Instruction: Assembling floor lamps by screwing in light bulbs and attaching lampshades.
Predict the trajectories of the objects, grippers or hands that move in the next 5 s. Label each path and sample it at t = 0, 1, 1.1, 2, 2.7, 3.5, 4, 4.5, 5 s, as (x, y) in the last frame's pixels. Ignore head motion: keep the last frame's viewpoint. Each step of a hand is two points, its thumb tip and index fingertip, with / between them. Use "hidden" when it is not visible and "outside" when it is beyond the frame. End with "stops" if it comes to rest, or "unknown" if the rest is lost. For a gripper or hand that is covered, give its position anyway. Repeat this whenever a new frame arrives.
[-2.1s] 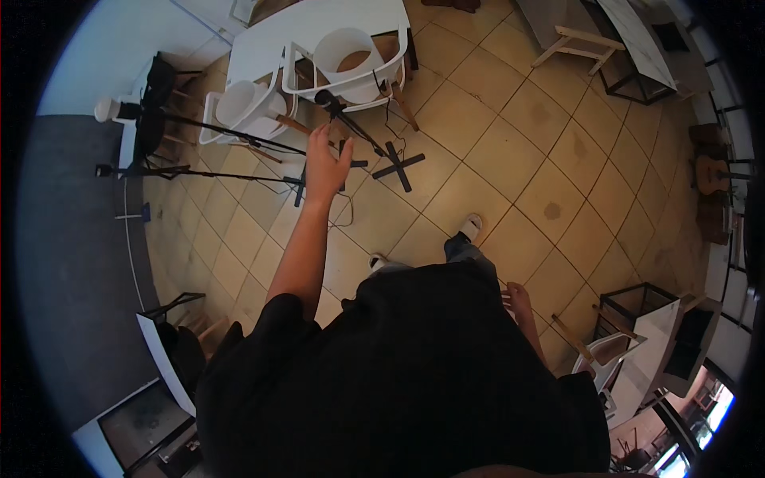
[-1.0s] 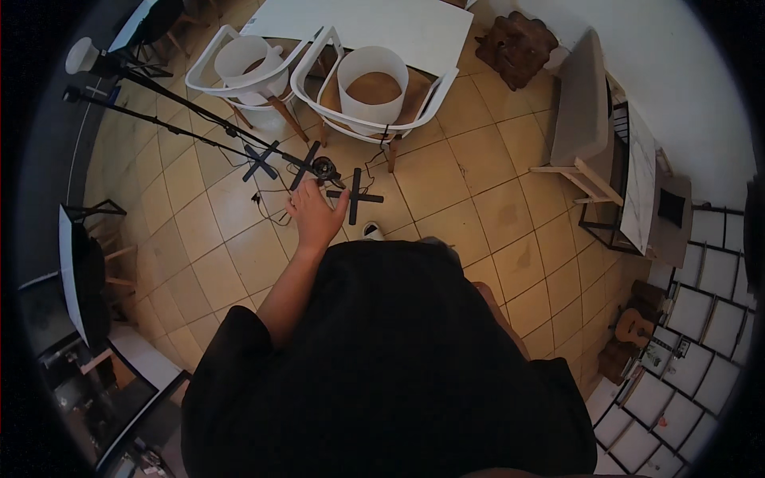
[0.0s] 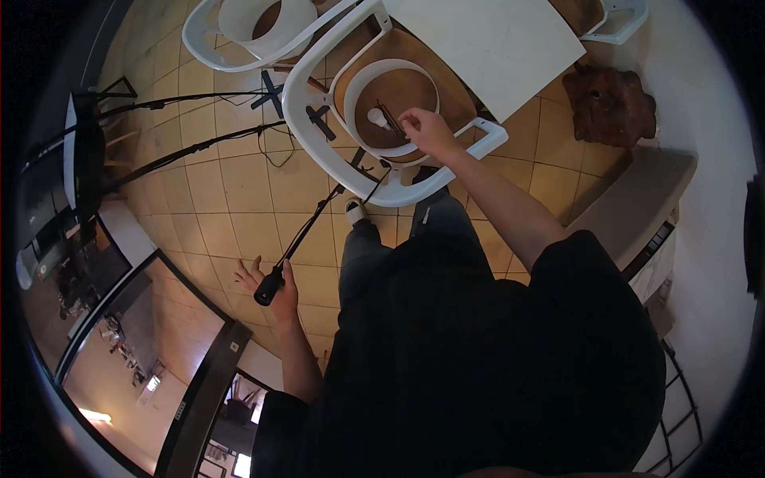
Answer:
short black lamp stand: (311, 223) (314, 241) (314, 242) (309, 229) (326, 208) stops
thin black shade support rod: (388, 117) (396, 123) (396, 124) (425, 99) (348, 268) (308, 317) (256, 312) (206, 290) (173, 240)
thin black shade support rod: (388, 117) (396, 123) (396, 124) (425, 99) (348, 268) (299, 318) (251, 323) (231, 323) (195, 299)
thin black shade support rod: (388, 117) (396, 123) (396, 124) (425, 99) (348, 268) (299, 318) (251, 323) (231, 323) (196, 301)
left hand: (286, 261)/(260, 257) (303, 304)/(278, 303) (303, 303)/(277, 302) (322, 239)/(290, 230) (313, 261)/(271, 246) (294, 317)/(302, 306) (233, 323)/(235, 309) (213, 321)/(211, 312) (176, 288)/(178, 283)
right hand: (404, 124)/(402, 121) (403, 129)/(405, 132) (404, 129)/(405, 132) (425, 99)/(425, 101) (347, 269)/(348, 263) (312, 327)/(314, 321) (253, 313)/(252, 306) (197, 290)/(188, 267) (153, 227)/(153, 220)

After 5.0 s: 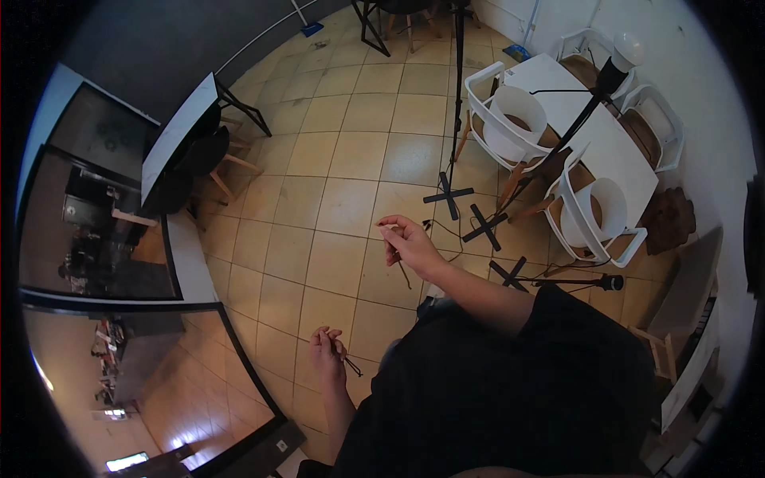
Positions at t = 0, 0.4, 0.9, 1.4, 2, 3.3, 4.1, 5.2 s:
tall black lamp stand with empty socket: (458, 108) (458, 108) (458, 108) (458, 108) (479, 122) (479, 113) (477, 103) (469, 79)
thin black shade support rod: (399, 261) (449, 198) (511, 201) (501, 177) (524, 103) (491, 58) (495, 46) (497, 46)
thin black shade support rod: (344, 357) (352, 268) (438, 130) (448, 48) (440, 52) hidden hidden hidden
thin black shade support rod: (344, 360) (352, 268) (438, 130) (448, 48) hidden hidden hidden hidden
left hand: (321, 331)/(325, 327) (352, 238)/(361, 242) (450, 128)/(446, 133) (485, 38)/(469, 15) (479, 34)/(497, 41) (463, 26)/(490, 35) (464, 25)/(491, 33) (468, 24)/(487, 38)
right hand: (384, 229)/(379, 224) (444, 182)/(437, 181) (505, 182)/(501, 184) (501, 172)/(498, 166) (520, 108)/(523, 90) (489, 63)/(488, 41) (497, 54)/(491, 41) (497, 52)/(496, 46)

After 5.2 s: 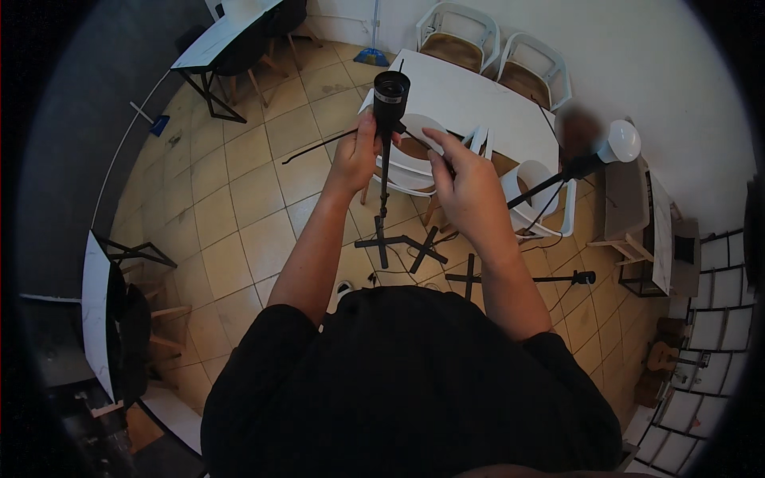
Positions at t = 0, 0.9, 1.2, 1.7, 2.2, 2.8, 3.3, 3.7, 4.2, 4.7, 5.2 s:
thin black shade support rod: (428, 147) (440, 158) (431, 177) (412, 200) (426, 240) (411, 231) (417, 221) (412, 211) (408, 239) (449, 196) (441, 199)
thin black shade support rod: hidden hidden (345, 167) (399, 237) (391, 198) (382, 198) (395, 199) (395, 253) (386, 252) (351, 205) (344, 212)
thin black shade support rod: hidden hidden (345, 169) (399, 239) (395, 242) (390, 239) (394, 250) (396, 259) (383, 269) (347, 249) (346, 235)
left hand: (368, 113)/(395, 120) (331, 135)/(362, 109) (323, 168)/(341, 133) (421, 234)/(424, 203) (392, 221)/(403, 185) (359, 223)/(393, 186) (384, 218)/(418, 201) (401, 216)/(426, 217) (392, 210)/(416, 222) (342, 203)/(363, 196) (345, 201)/(355, 189)
right hand: (434, 158)/(425, 144) (448, 179)/(439, 161) (437, 191)/(428, 176) (426, 211)/(425, 194) (422, 235)/(423, 223) (403, 234)/(403, 230) (416, 231)/(416, 225) (414, 242)/(413, 237) (407, 279)/(403, 272) (474, 234)/(459, 223) (447, 212)/(447, 193)

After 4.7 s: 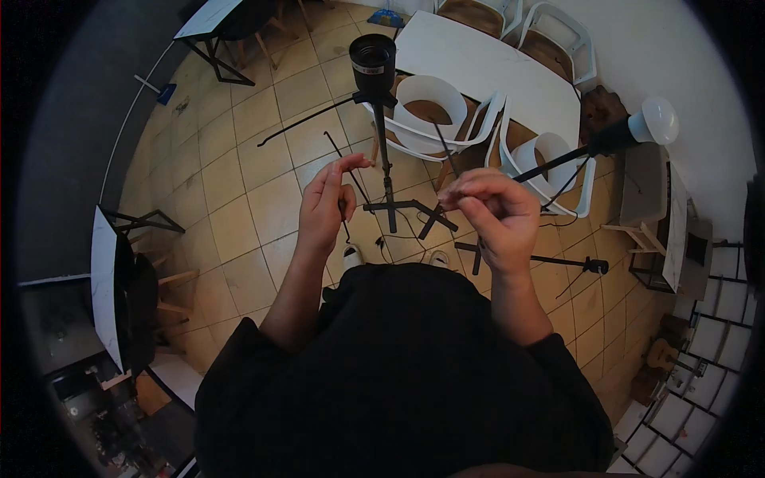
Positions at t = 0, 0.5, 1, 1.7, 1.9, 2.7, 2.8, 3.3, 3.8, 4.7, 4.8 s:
tall black lamp stand with empty socket: (384, 149) (384, 149) (384, 149) (372, 149) (372, 146) (373, 139) (374, 139) (375, 135) (374, 138) (382, 135) (381, 133)
thin black shade support rod: (451, 161) (444, 164) (436, 134) (425, 126) (425, 126) (425, 125) (426, 125) (421, 123) (422, 126) (432, 123) (428, 122)
thin black shade support rod: (348, 168) (341, 176) (335, 151) (349, 129) (353, 127) (361, 107) (361, 106) (358, 103) (358, 104) (374, 104) (374, 104)
thin black shade support rod: (343, 215) (344, 200) (342, 170) hidden hidden hidden hidden hidden hidden hidden hidden
left hand: (337, 166)/(361, 158) (342, 164)/(354, 151) (331, 141)/(348, 126) (356, 115)/(375, 102) (364, 112)/(382, 109) (362, 89)/(380, 116) (364, 87)/(382, 116) (357, 86)/(381, 114) (379, 95)/(390, 117) (403, 104)/(406, 109) (401, 104)/(406, 109)
right hand: (478, 206)/(462, 192) (450, 179)/(451, 157) (445, 163)/(442, 131) (442, 153)/(425, 116) (442, 154)/(425, 117) (443, 160)/(421, 114) (446, 158)/(419, 113) (439, 155)/(417, 115) (440, 156)/(418, 121) (454, 156)/(428, 116) (449, 157)/(421, 113)

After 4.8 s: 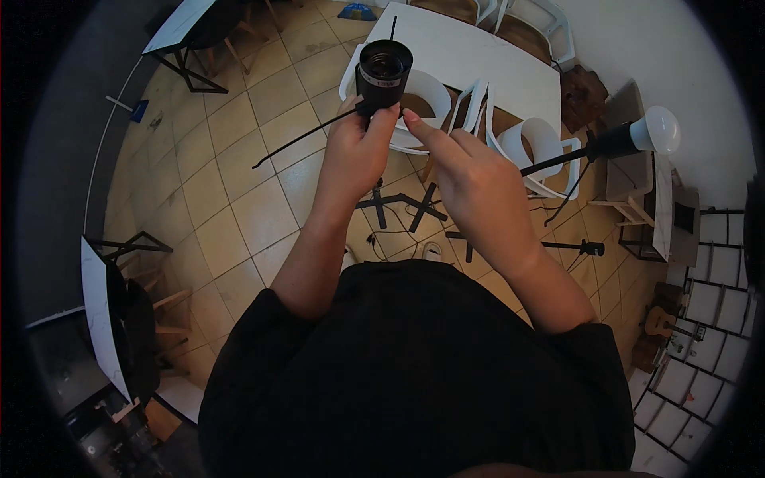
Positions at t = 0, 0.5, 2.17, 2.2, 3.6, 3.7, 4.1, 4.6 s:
tall black lamp stand with empty socket: (380, 149) (373, 155) (371, 163) (371, 163) (374, 166) (374, 169) (378, 163) (385, 164)
thin black shade support rod: (423, 128) (415, 119) (415, 136) (414, 136) (419, 140) (418, 145) (421, 144) (427, 150)
left hand: (390, 108)/(394, 112) (380, 91)/(385, 116) (382, 114)/(386, 117) (382, 114)/(386, 117) (385, 122)/(392, 130) (384, 126)/(391, 132) (390, 146)/(395, 143) (393, 131)/(399, 133)
right hand: (447, 162)/(416, 119) (430, 142)/(408, 107) (414, 153)/(416, 147) (414, 152)/(416, 146) (412, 136)/(408, 141) (411, 140)/(406, 148) (414, 138)/(417, 148) (420, 149)/(420, 163)

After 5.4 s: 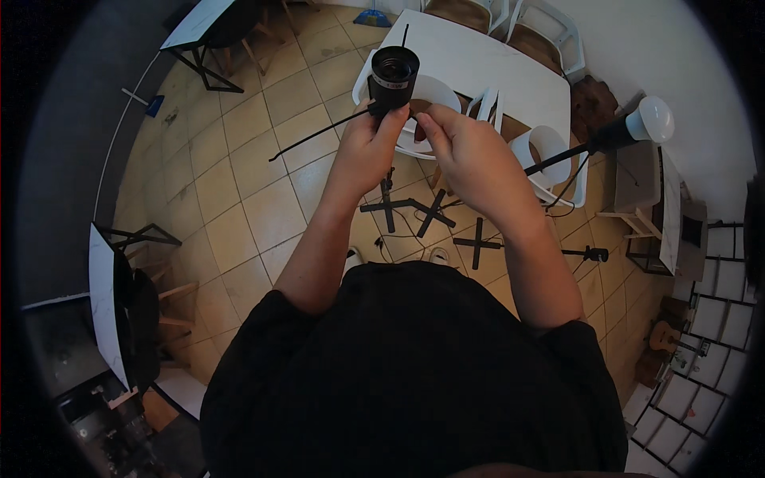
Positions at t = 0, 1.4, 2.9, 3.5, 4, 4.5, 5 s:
tall black lamp stand with empty socket: (388, 165) (384, 155) (371, 145) stops
thin black shade support rod: hidden (359, 113) (347, 166) (442, 266) (496, 337) (546, 368) (613, 365)
thin black shade support rod: hidden hidden (347, 166) (442, 266) (487, 346) (449, 405) (486, 373)
left hand: (400, 108)/(402, 117) (358, 103)/(379, 120) (312, 161)/(364, 148) (407, 251)/(430, 284) (479, 335)/(475, 358) (427, 381)/(454, 386) (481, 349)/(489, 352)
right hand: (421, 126)/(427, 135) (458, 173)/(431, 131) (465, 242)/(462, 216) (477, 287)/(470, 270) (504, 346)/(497, 339) (563, 362)/(556, 355) (623, 359)/(618, 353)

